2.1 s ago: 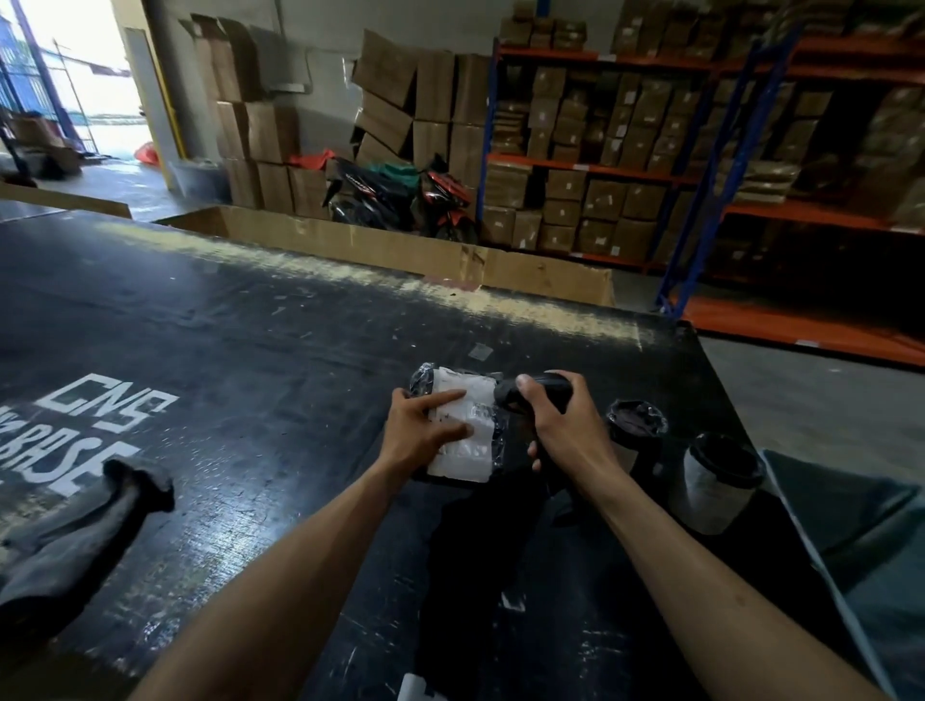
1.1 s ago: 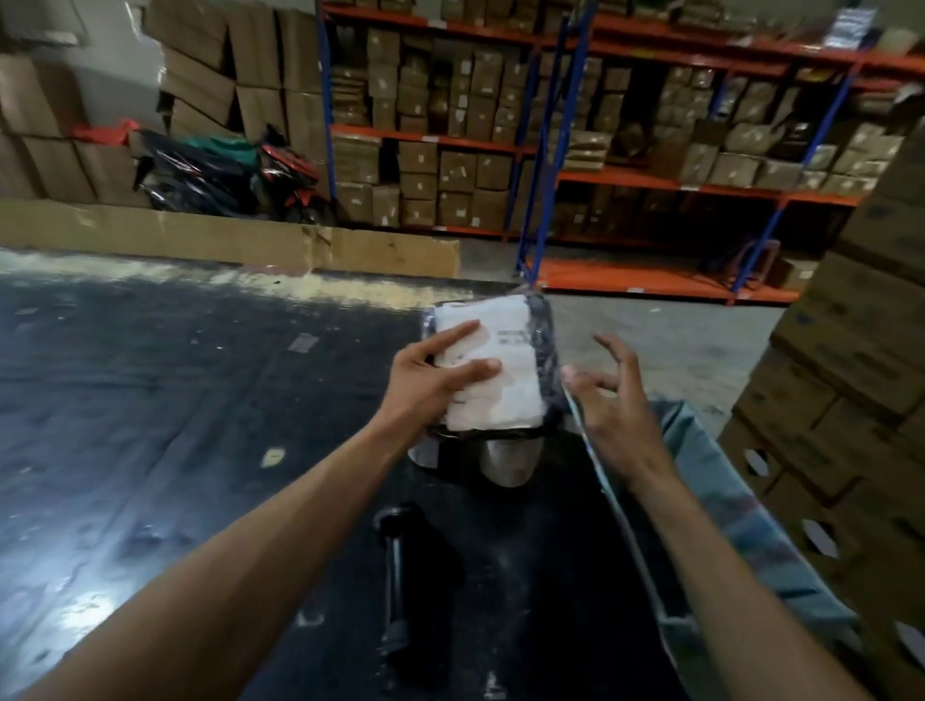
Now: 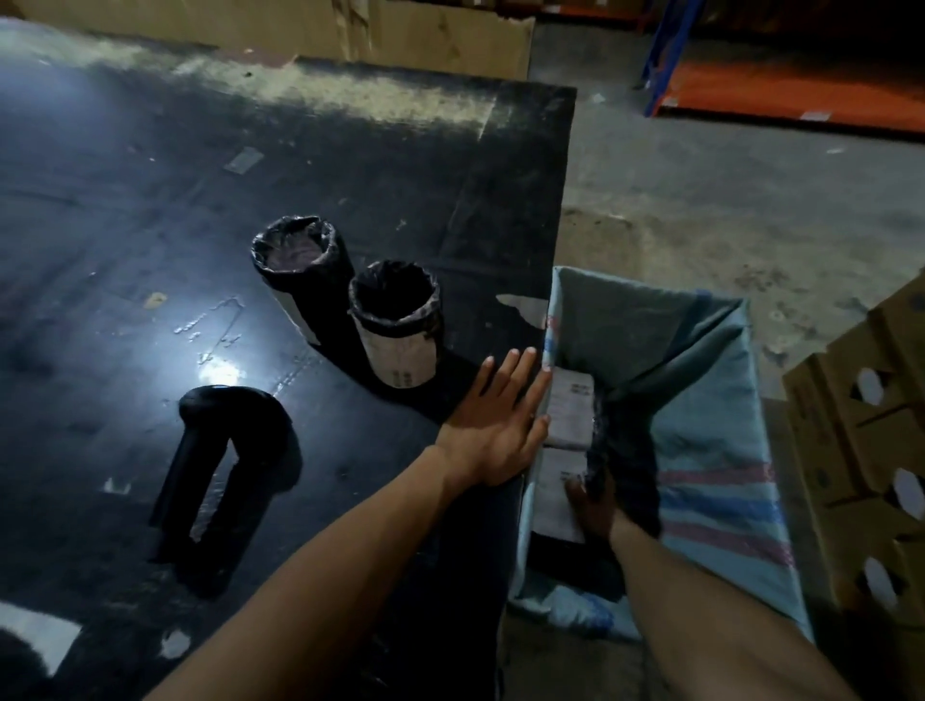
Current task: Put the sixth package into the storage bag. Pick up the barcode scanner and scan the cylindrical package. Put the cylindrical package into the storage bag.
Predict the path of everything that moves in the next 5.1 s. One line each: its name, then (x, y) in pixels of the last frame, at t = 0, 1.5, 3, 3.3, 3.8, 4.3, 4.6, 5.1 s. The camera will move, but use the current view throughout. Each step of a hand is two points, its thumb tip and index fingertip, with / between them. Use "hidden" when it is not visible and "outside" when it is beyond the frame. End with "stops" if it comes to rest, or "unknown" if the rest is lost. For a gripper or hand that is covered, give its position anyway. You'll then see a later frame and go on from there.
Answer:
black handheld barcode scanner: (207, 455) (215, 429) (331, 509) stops
black cylindrical package with white label: (396, 324) (288, 270) (468, 320) (613, 366) (636, 417) (620, 426) hidden hidden
black cylindrical package with white label: (305, 282) (305, 282) (305, 282) (305, 282) (305, 282) (305, 282) (305, 282) (304, 302)
left hand: (542, 416)/(542, 365) (217, 271)/(239, 205) (410, 298)/(437, 239) (584, 313)/(592, 259) (562, 361)/(565, 325) (558, 360)/(565, 323) (555, 355)/(557, 317) (290, 287)/(343, 231)
right hand: (551, 468)/(589, 472) (211, 410)/(249, 374) (421, 381)/(563, 304) (582, 397)/(634, 357) (621, 420)/(656, 437) (614, 434)/(633, 445) (600, 401)/(626, 397) (361, 385)/(431, 382)

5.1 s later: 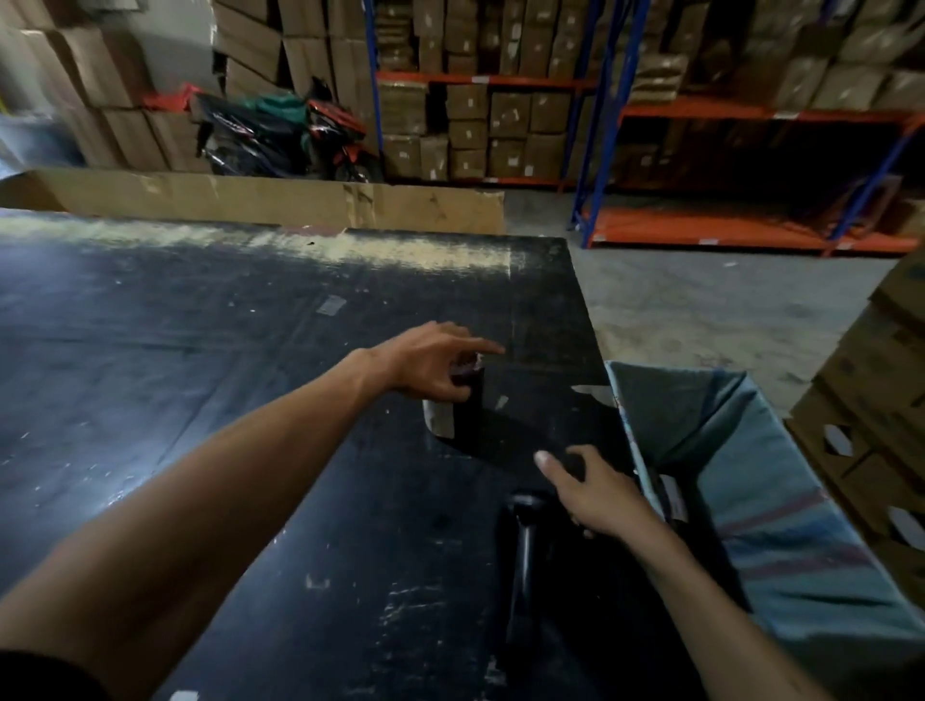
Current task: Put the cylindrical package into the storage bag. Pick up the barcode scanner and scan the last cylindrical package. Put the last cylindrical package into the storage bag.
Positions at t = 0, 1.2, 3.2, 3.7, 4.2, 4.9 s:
black handheld barcode scanner: (523, 564) (512, 401) (420, 541) (462, 537) (504, 533) (579, 426)
black cylindrical package with white label: (454, 400) (435, 364) hidden (698, 560) (698, 560) hidden
left hand: (468, 385)/(502, 343) (417, 371)/(426, 324) unknown
right hand: (534, 452)/(564, 451) (476, 390)/(520, 369) unknown

